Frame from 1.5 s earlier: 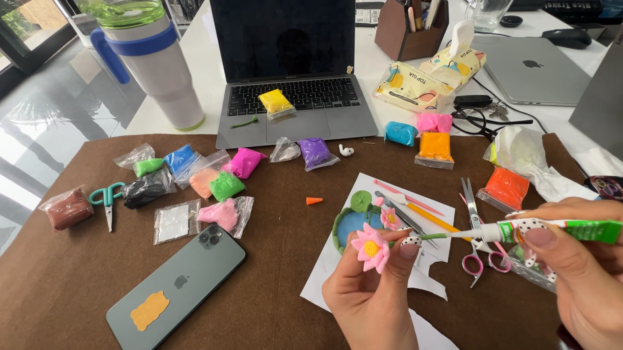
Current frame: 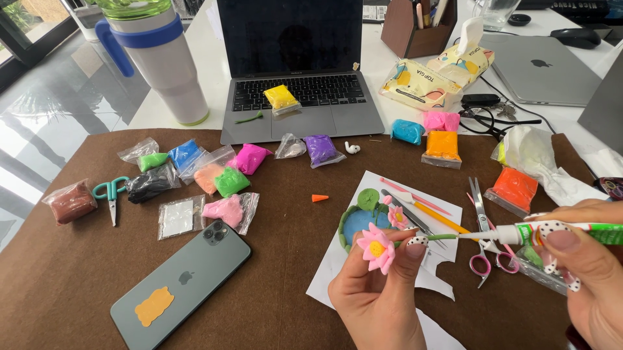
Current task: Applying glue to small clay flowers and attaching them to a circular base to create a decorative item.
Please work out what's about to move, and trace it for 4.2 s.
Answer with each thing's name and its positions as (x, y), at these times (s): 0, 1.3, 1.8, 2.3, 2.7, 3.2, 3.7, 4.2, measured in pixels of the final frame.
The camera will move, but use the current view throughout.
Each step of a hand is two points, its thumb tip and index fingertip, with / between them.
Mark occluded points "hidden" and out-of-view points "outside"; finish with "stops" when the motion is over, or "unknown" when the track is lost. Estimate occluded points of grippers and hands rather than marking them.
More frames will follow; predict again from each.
pink clay flower with green stem: (377, 249) (561, 117) (525, 129) (477, 96) (344, 202) (339, 212) (338, 201) (366, 178)
green and white glue tube: (555, 233) (581, 161) (585, 175) (579, 179) (574, 182) (568, 186) stops
left hand: (418, 241)/(411, 233) (559, 134)/(546, 131) (518, 142)/(513, 138) (487, 116)/(454, 123) (359, 214)/(352, 214) (360, 222)/(358, 215) (363, 236)/(362, 187) (370, 227)/(356, 205)
right hand: (548, 233)/(539, 216) (574, 170)/(578, 157) (580, 180)/(573, 175) (575, 173)/(576, 167) (544, 201)/(532, 192) (382, 213)/(366, 201) (361, 218)/(356, 220) (374, 213)/(369, 206)

